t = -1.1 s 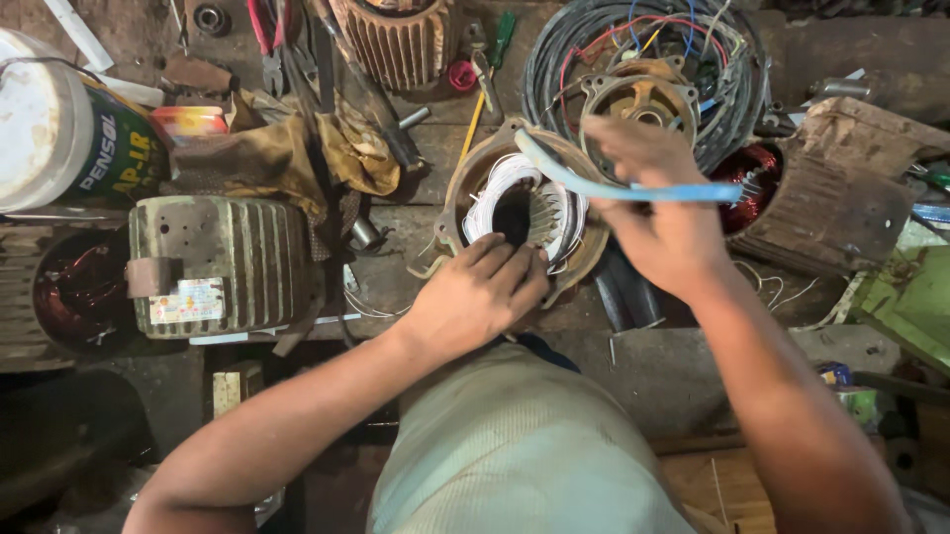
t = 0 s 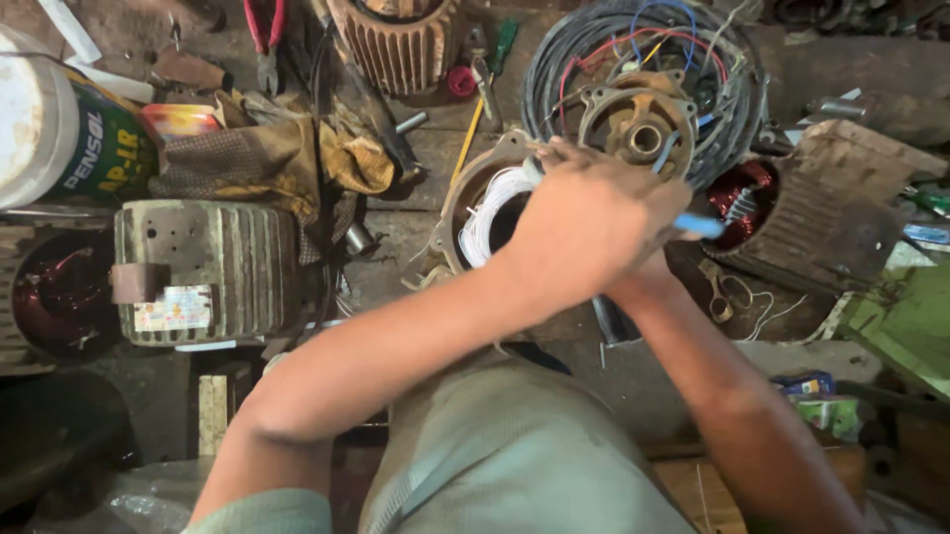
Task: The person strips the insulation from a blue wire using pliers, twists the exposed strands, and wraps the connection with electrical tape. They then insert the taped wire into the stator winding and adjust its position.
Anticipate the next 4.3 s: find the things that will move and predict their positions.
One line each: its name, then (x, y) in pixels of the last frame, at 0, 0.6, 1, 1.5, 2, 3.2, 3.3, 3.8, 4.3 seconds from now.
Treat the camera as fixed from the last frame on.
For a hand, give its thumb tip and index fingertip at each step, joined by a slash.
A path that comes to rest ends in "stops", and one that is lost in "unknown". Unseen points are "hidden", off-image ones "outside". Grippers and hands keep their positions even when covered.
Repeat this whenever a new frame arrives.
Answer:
blue cable: (686, 223) (438, 101) (447, 31) (452, 30) (472, 89) stops
motor stator with white winding: (502, 220) (513, 237) (517, 233) (525, 229) stops
left hand: (655, 214)/(661, 186) (405, 119)/(395, 115) (503, 189)/(519, 153) (510, 198)/(514, 168) (534, 289)/(540, 230) (523, 298)/(514, 292) (532, 297)/(518, 286) (525, 294)/(522, 271) (522, 312)/(521, 258)
right hand: (553, 211)/(553, 160) (554, 199)/(539, 160) (556, 199)/(536, 156) (557, 199)/(545, 144) (555, 293)/(547, 264) (555, 317)/(543, 252) (554, 316)/(541, 249) (544, 317)/(548, 255) (538, 326)/(546, 257)

